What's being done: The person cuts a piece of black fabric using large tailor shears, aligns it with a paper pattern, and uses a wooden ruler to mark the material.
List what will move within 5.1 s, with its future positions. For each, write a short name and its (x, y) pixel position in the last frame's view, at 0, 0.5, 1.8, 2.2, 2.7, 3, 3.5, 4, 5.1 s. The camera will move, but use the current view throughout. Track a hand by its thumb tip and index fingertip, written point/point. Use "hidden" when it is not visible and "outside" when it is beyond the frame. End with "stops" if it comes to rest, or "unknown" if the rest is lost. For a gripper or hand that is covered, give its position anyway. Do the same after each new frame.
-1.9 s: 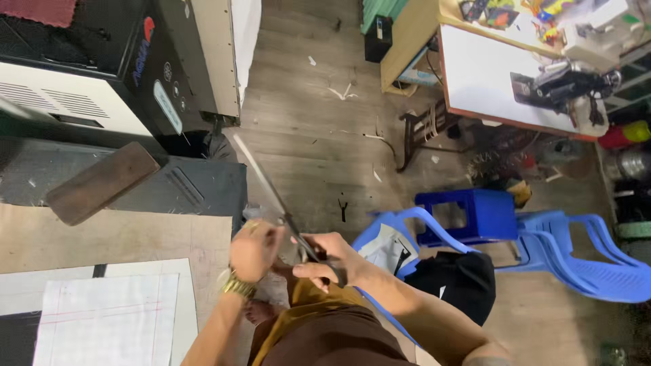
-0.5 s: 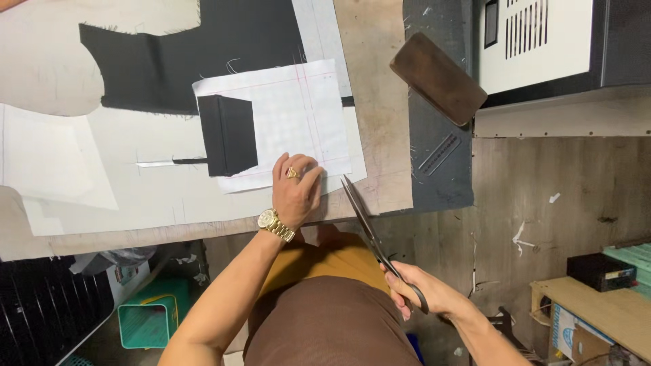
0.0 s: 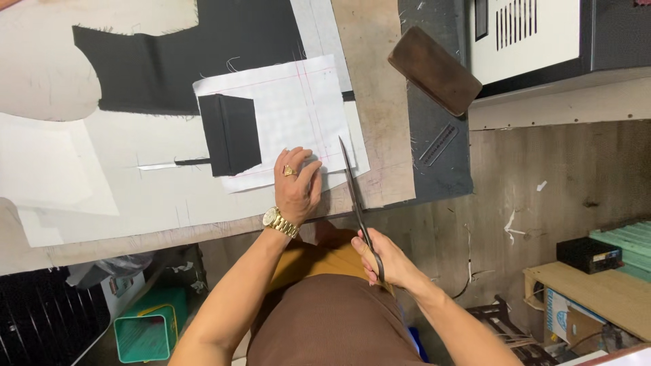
large tailor shears: (360, 212) (351, 185) (411, 131) (392, 92) (398, 114) stops
narrow white fabric strip: hidden (339, 113) (331, 85) (467, 157) (525, 188) (543, 197) stops
left hand: (317, 168)/(319, 165) (316, 168)/(316, 165) (349, 126)/(349, 126) (378, 220)/(375, 216) (205, 188)/(186, 166) (7, 225)/outside (126, 123)/(124, 113) (203, 171)/(210, 161) unknown
right hand: (353, 239)/(354, 246) (343, 213)/(347, 221) (393, 163)/(401, 174) (383, 138)/(400, 121) (274, 195)/(276, 184) (248, 209)/(250, 201) (219, 158)/(224, 154) (261, 177)/(266, 169) (315, 308)/(320, 302)

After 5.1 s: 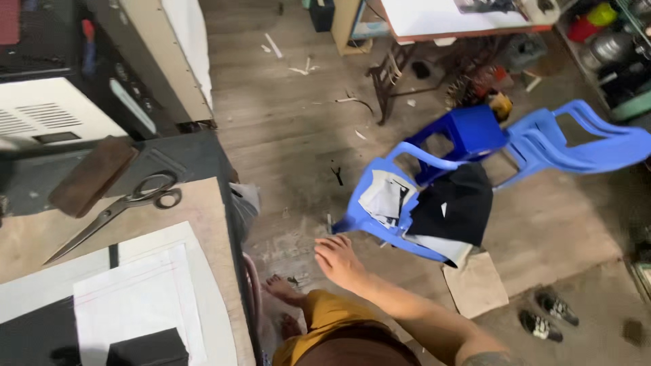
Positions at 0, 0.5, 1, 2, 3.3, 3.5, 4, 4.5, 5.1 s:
large black fabric jacket panel: (453, 211) (453, 211) (463, 206) (503, 164) outside outside outside (148, 339) outside
right hand: (316, 259)/(314, 254) (423, 283)/(426, 295) (447, 242)/(441, 234) (482, 226)/(477, 220) outside outside (130, 244)/(137, 235) (199, 236)/(206, 228) (181, 223)/(179, 199)

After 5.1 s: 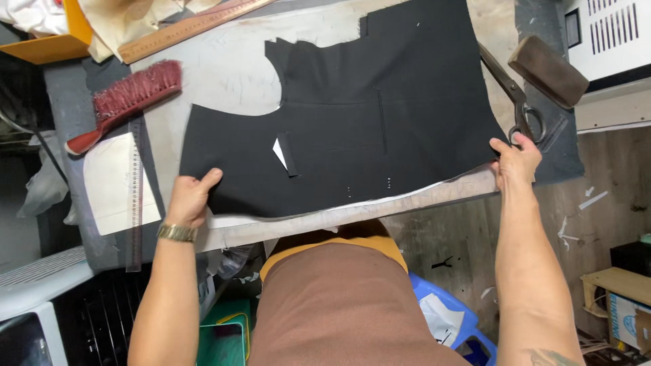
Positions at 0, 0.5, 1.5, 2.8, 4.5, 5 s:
large black fabric jacket panel: (361, 120) (355, 118) (358, 124) (359, 122) (348, 126) (343, 129)
left hand: (221, 172)/(217, 179) (204, 169)/(197, 177) (189, 159)/(184, 170) (195, 154)/(188, 160) (191, 155)/(184, 160) (199, 149)/(188, 158)
right hand: (492, 140)/(512, 136) (479, 140)/(496, 129) stops

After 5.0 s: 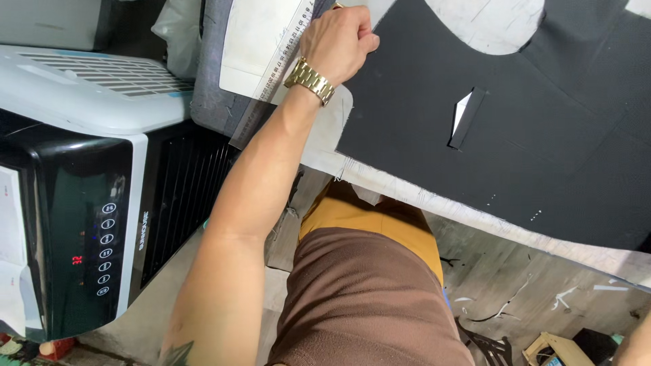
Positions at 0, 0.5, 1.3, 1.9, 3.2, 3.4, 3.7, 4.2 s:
large black fabric jacket panel: (539, 117) (541, 112) (563, 134) (604, 139) (589, 130) stops
left hand: (375, 39)/(360, 45) (384, 50)/(390, 40) (513, 198)/(529, 194) (594, 214)/(605, 210) outside outside outside outside

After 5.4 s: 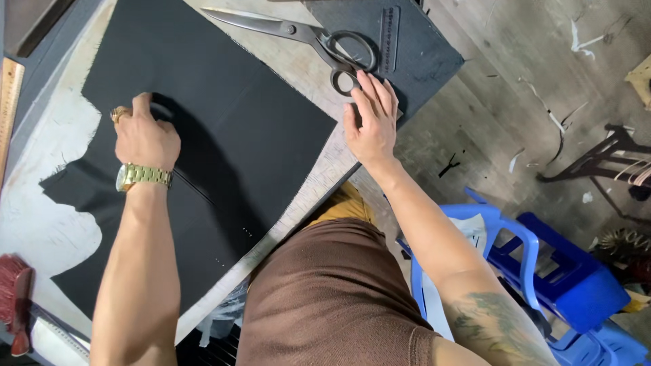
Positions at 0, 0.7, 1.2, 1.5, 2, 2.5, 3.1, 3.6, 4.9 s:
left hand: (155, 131)/(149, 100) (258, 166)/(267, 143) (226, 226)/(232, 206) (181, 246)/(186, 231) (195, 236)/(194, 221) (211, 224)/(211, 202) (214, 218)/(212, 202) (175, 229)/(178, 215) (159, 311)/(151, 310)
right hand: (349, 102)/(350, 91) (342, 102)/(349, 95) (316, 117)/(343, 100) (290, 147)/(293, 143) (269, 145)/(271, 132) (275, 144)/(277, 134) (276, 143)/(276, 133) (273, 144)/(275, 134) (198, 269)/(182, 264)

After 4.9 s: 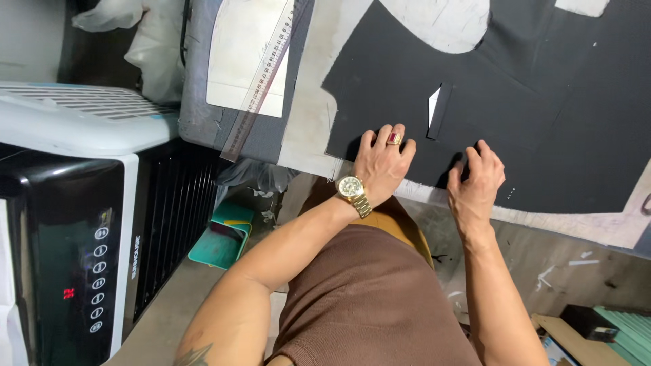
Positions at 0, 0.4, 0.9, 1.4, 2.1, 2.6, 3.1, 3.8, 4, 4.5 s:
left hand: (402, 152)/(409, 145) (389, 158)/(396, 148) (410, 131)/(413, 122) (406, 150)/(411, 138) (405, 155)/(411, 147) (396, 165)/(405, 159) (387, 132)/(400, 127) (478, 80)/(491, 70) (513, 55)/(533, 39) (535, 30)/(563, 9)
right hand: (458, 166)/(467, 151) (447, 161)/(456, 145) (447, 152)/(459, 136) (456, 155)/(466, 138) (430, 168)/(438, 156) unknown

